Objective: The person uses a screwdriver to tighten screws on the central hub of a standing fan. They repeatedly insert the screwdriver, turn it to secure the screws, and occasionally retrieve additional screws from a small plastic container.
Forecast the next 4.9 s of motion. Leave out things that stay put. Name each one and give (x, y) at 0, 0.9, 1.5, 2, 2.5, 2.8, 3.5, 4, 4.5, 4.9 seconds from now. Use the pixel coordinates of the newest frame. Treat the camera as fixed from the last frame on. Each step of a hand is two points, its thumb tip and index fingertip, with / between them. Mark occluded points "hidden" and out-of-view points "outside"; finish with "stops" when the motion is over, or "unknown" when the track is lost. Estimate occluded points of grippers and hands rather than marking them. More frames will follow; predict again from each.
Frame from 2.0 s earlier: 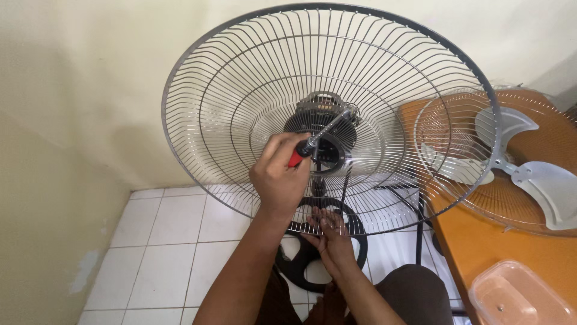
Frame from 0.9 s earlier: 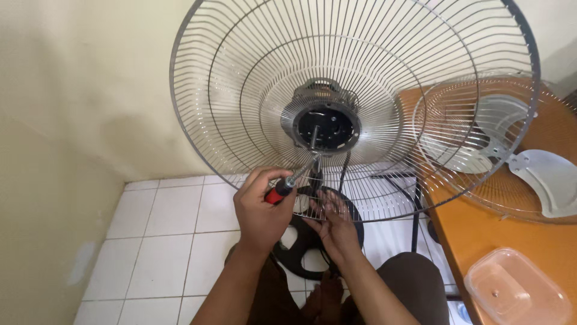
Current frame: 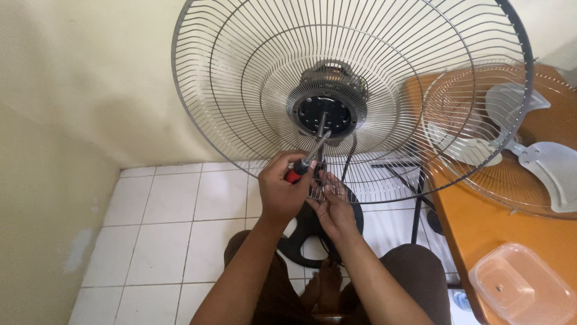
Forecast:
red and black screwdriver: (305, 163) (310, 141) (292, 129) (293, 117) (308, 107) (314, 100) (313, 96) (310, 92) (320, 96) (289, 118)
dark-rimmed wire fan grille: (339, 94) (340, 90) (340, 90) (345, 87) (354, 85) (359, 83) (364, 83) (362, 86) (367, 85) (352, 89)
left hand: (314, 165)/(309, 160) (320, 143)/(314, 142) (307, 128)/(301, 125) (309, 119)/(303, 113) (318, 112)/(316, 102) (323, 105)/(319, 97) (325, 103)/(323, 94) (324, 100)/(319, 94) (326, 103)/(322, 97) (305, 116)/(300, 112)

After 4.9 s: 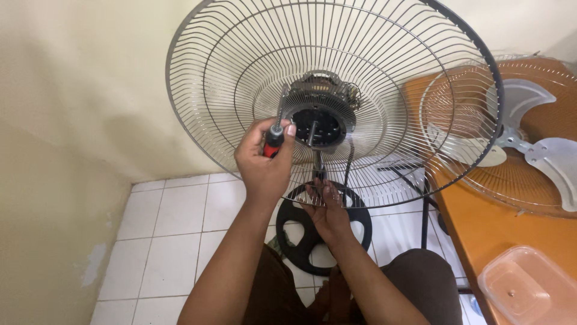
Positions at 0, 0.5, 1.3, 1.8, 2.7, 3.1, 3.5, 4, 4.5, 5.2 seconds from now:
red and black screwdriver: (277, 129) (275, 171) (277, 171) (274, 173) (279, 177) (282, 183) (307, 194) (324, 205) (310, 205) (309, 218)
dark-rimmed wire fan grille: (328, 103) (327, 109) (328, 117) (330, 117) (324, 115) (327, 110) stops
left hand: (293, 126)/(288, 123) (290, 165)/(283, 161) (293, 166)/(287, 165) (289, 169)/(283, 166) (292, 174)/(284, 169) (295, 179)/(286, 173) (316, 199)/(308, 187) (324, 212)/(319, 197) (312, 216)/(308, 201) (305, 233)/(306, 207)
right hand: (327, 187)/(323, 181) (329, 192)/(325, 186) (330, 191)/(329, 182) (337, 184)/(332, 176) (343, 180)/(334, 177) (350, 195)/(343, 193) (349, 197)/(330, 197) (345, 203)/(339, 202) (380, 179)/(375, 168) (370, 176)/(357, 171)

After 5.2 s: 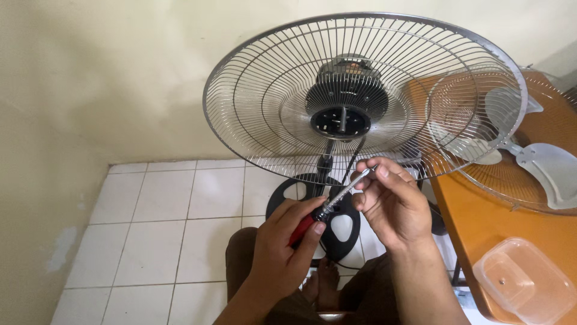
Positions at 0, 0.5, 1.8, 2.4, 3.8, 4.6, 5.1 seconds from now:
red and black screwdriver: (325, 209) (327, 214) (330, 215) (307, 199) (303, 196) (304, 155) (305, 146)
dark-rimmed wire fan grille: (355, 103) (355, 103) (355, 103) (342, 110) (344, 96) stops
small metal screw: (371, 169) (365, 175) (363, 171) (332, 155) (329, 152) (336, 102) (337, 98)
left hand: (321, 225)/(322, 199) (325, 229)/(326, 202) (323, 230)/(329, 209) (302, 216)/(305, 193) (299, 210)/(301, 190) (299, 175)/(298, 150) (301, 166)/(297, 140)
right hand: (383, 170)/(370, 165) (376, 175)/(364, 169) (398, 172)/(366, 162) (329, 183)/(333, 177) (327, 183)/(321, 177) stops

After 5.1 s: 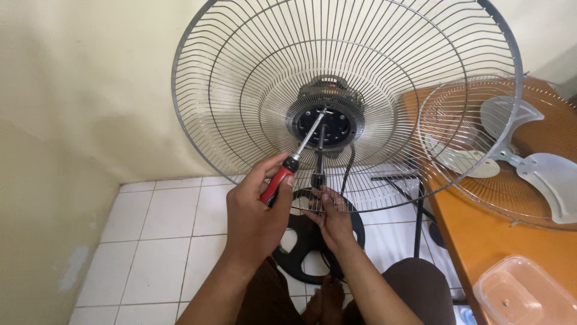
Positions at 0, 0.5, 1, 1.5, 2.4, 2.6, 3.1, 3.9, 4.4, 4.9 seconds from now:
red and black screwdriver: (294, 159) (295, 158) (294, 156) (294, 154) (296, 152) (296, 151) (294, 146) (303, 141) (307, 138) (309, 139)
left hand: (290, 179)/(286, 153) (291, 177)/(286, 151) (292, 174)/(287, 152) (291, 171)/(286, 149) (295, 168)/(289, 147) (295, 166)/(287, 146) (290, 164)/(282, 150) (299, 167)/(293, 152) (311, 174)/(302, 163) (318, 171)/(304, 159)

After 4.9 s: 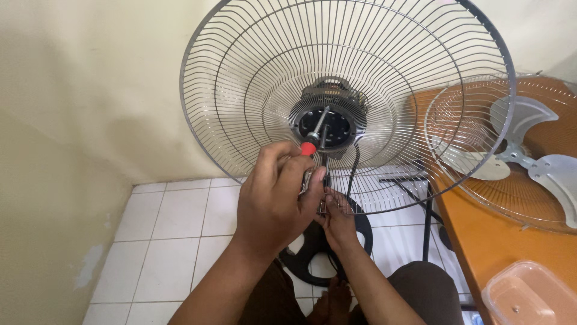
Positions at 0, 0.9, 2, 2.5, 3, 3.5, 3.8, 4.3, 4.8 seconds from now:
left hand: (321, 170)/(307, 158) (319, 167)/(312, 147) (330, 171)/(310, 147) (314, 172)/(318, 156) (316, 173)/(310, 156) (313, 170)/(312, 148) (330, 178)/(305, 146) (332, 173)/(310, 144) (321, 167)/(305, 152)

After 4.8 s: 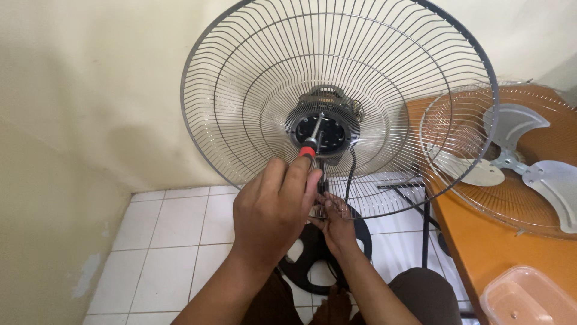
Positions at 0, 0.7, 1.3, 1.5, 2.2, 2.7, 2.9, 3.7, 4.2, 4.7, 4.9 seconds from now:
left hand: (318, 174)/(303, 159) (320, 176)/(297, 160) (315, 175)/(294, 157) (303, 170)/(293, 157) (305, 172)/(295, 157) (311, 175)/(300, 158) (313, 183)/(300, 161) (307, 184)/(303, 153) (304, 181)/(306, 166) (314, 180)/(289, 155) (306, 176)/(294, 154)

